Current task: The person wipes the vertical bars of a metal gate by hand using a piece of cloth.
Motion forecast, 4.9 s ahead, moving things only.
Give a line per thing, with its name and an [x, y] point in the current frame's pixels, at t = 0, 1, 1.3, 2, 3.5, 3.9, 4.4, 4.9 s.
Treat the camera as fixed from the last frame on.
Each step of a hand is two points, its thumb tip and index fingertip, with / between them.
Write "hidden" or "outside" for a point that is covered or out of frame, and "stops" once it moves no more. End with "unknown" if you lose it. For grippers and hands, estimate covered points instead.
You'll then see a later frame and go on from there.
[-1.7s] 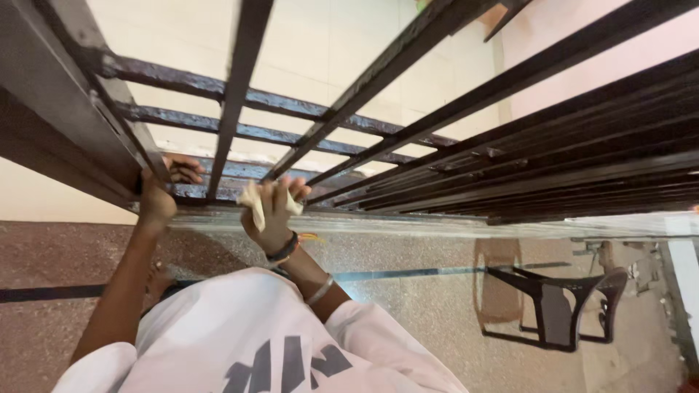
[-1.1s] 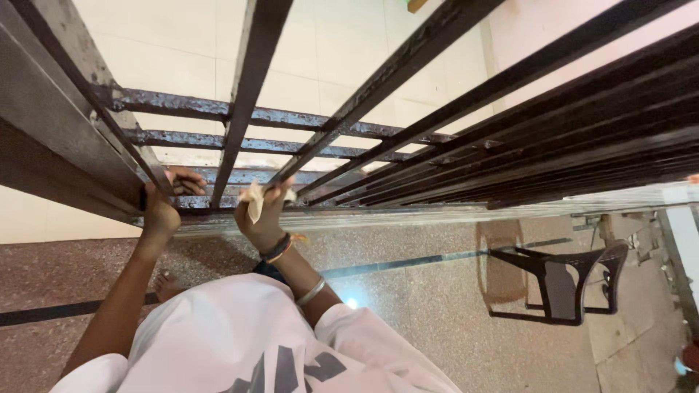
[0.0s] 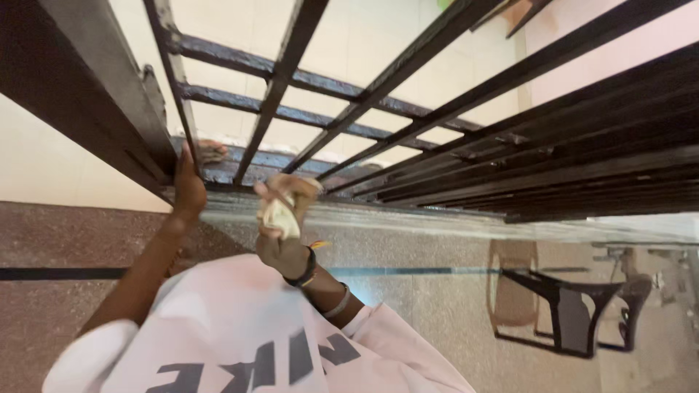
small crumpled cream cloth: [282, 216] [226, 171] [243, 138] [240, 168] [201, 185] [229, 177] [249, 141] [225, 169]
dark metal barred gate: [428, 118] [400, 124] [400, 124] [404, 130] [367, 117] [365, 113] [353, 117] [361, 106]
left hand: [184, 143]/[218, 145] [224, 173]/[210, 153] [247, 149]/[205, 150] [241, 170]/[222, 177] [206, 191]/[203, 199] [244, 190]/[232, 196] [269, 156]/[246, 166] [237, 175]/[237, 190]
right hand: [272, 219]/[277, 190] [287, 246]/[269, 189] [447, 208]/[482, 198] [426, 164]/[460, 175] [412, 171]/[451, 177] [411, 172]/[450, 182] [411, 173]/[445, 179] [414, 171]/[453, 183]

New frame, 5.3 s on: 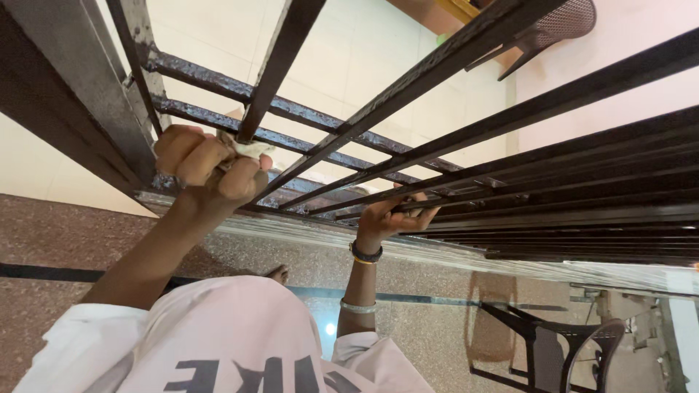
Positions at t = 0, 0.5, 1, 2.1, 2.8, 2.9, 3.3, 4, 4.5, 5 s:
small crumpled cream cloth: [249, 150] [257, 210] [293, 177] [336, 138] [352, 208] [367, 195] [327, 210] [287, 216] [294, 214] [369, 206]
dark metal barred gate: [408, 157] [398, 157] [387, 155] [393, 138] [394, 154] [394, 154] [397, 163] [394, 147] [393, 142] [381, 139]
left hand: [266, 152]/[249, 170] [260, 221]/[256, 224] [299, 191]/[287, 195] [333, 146]/[334, 154] [250, 290]/[235, 236] [225, 231]/[185, 200] [205, 168]/[169, 163] [184, 168]/[184, 169] [183, 166]/[183, 170] [181, 171]/[184, 175]
right hand: [402, 193]/[437, 203] [400, 195]/[434, 204] [394, 195]/[428, 204] [388, 189]/[425, 197] [351, 220]/[360, 211] [356, 198]/[369, 200] [315, 208]/[320, 211] [291, 224]/[287, 212] [290, 228]/[296, 217] [362, 198]/[365, 198]

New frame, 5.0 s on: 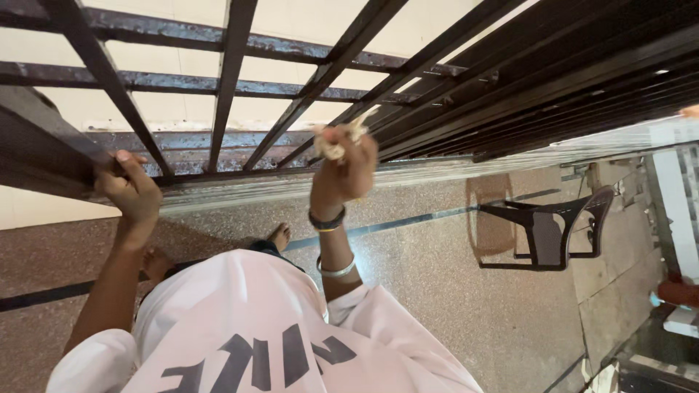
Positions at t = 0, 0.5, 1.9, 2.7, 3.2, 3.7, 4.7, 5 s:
small crumpled cream cloth: [340, 139] [337, 141] [351, 140] [342, 141] [367, 134] [397, 118] [293, 153] [287, 155]
dark metal barred gate: [339, 57] [334, 55] [376, 85] [358, 72] [299, 68] [314, 73] [310, 60] [299, 47]
left hand: [123, 152]/[129, 156] [124, 151]/[129, 158] [127, 150]/[122, 145] [123, 149]/[115, 136] [129, 143]/[129, 143] [126, 144]/[130, 149] [127, 139]/[129, 143] [116, 138]/[119, 143]
right hand: [330, 131]/[333, 130] [337, 137]/[344, 138] [342, 145]/[348, 137] [335, 136]/[344, 133] [358, 127]/[366, 130] [390, 112]/[403, 117] [300, 166]/[294, 139] [296, 179]/[286, 146]

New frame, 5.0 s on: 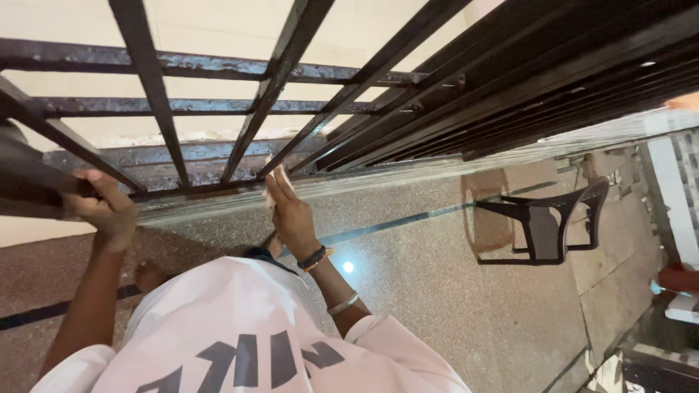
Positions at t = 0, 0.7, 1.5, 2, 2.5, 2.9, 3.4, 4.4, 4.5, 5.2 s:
small crumpled cream cloth: [272, 180] [312, 181] [307, 161] [296, 158] [294, 162] [288, 181] [249, 169] [235, 176] [238, 178] [205, 181]
dark metal barred gate: [278, 71] [257, 62] [245, 70] [213, 52] [240, 48] [266, 63] [311, 65] [309, 63] [306, 63] [318, 65]
left hand: [93, 175]/[98, 179] [93, 170]/[99, 176] [100, 167]/[99, 172] [88, 168]/[89, 165] [96, 160]/[102, 165] [108, 159]/[112, 167] [122, 159]/[120, 164] [112, 159]/[108, 165] [110, 160]/[106, 166] [118, 158]/[115, 163]
right hand: [283, 204]/[271, 172] [315, 200]/[314, 169] [308, 178]/[309, 154] [302, 177]/[301, 148] [300, 176]/[301, 151] [294, 202]/[295, 183] [260, 186]/[249, 150] [228, 188]/[232, 163] [247, 189]/[234, 165] [212, 198]/[203, 160]

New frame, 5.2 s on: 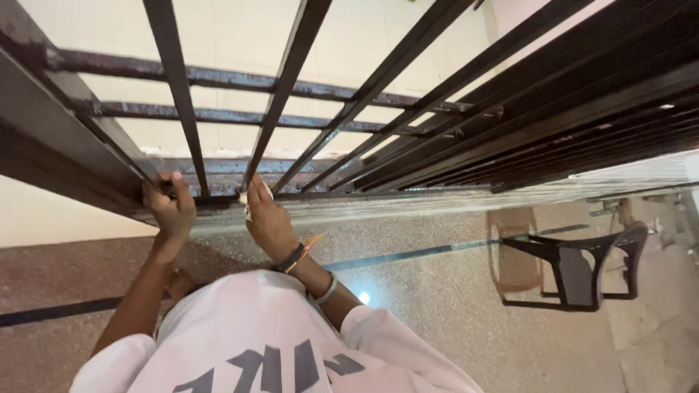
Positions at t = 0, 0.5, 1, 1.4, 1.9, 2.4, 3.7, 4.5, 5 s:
small crumpled cream cloth: [249, 199] [252, 201] [207, 202] [210, 202] [210, 205] [212, 203] [178, 211] [180, 189] [167, 187]
dark metal barred gate: [359, 98] [363, 96] [362, 96] [365, 102] [362, 102] [359, 106] [374, 89] [385, 94] [380, 90]
left hand: [177, 174]/[173, 179] [173, 172]/[169, 176] [174, 173]/[170, 177] [174, 174]/[170, 177] [173, 174]/[170, 179] [174, 179]/[169, 182] [156, 186]/[178, 166] [158, 180]/[188, 159] [176, 187]/[180, 167]
right hand: [253, 215]/[250, 179] [269, 223]/[254, 185] [228, 220]/[211, 179] [231, 224]/[219, 182] [233, 220]/[218, 185] [237, 223]/[219, 188] [197, 232]/[173, 212] [170, 191]/[167, 172] [167, 176]/[155, 161]

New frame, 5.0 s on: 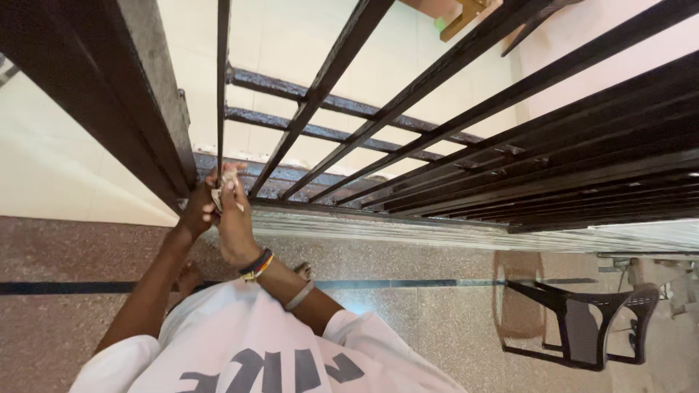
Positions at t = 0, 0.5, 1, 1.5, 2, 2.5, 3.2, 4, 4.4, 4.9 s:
small crumpled cream cloth: [226, 189] [225, 171] [220, 164] [221, 168] [238, 208] [228, 204] [271, 194] [257, 187] [278, 222] [295, 208]
dark metal barred gate: [428, 133] [430, 134] [433, 134] [434, 138] [429, 142] [433, 141] [425, 141] [455, 135] [451, 138] [446, 137]
left hand: [225, 190]/[232, 173] [228, 188]/[237, 171] [220, 193]/[225, 175] [233, 187]/[237, 178] [215, 215]/[219, 198] [227, 205]/[229, 193] [264, 198]/[259, 177] [266, 176]/[251, 169] [272, 216]/[270, 207] [292, 212]/[284, 178]
right hand: [230, 180]/[220, 165] [225, 170]/[241, 132] [224, 174]/[245, 127] [211, 172]/[232, 129] [241, 214]/[232, 193] [264, 257]/[271, 197] [459, 188]/[492, 191] [453, 184]/[446, 179] [449, 186]/[453, 175] [450, 183]/[452, 176]

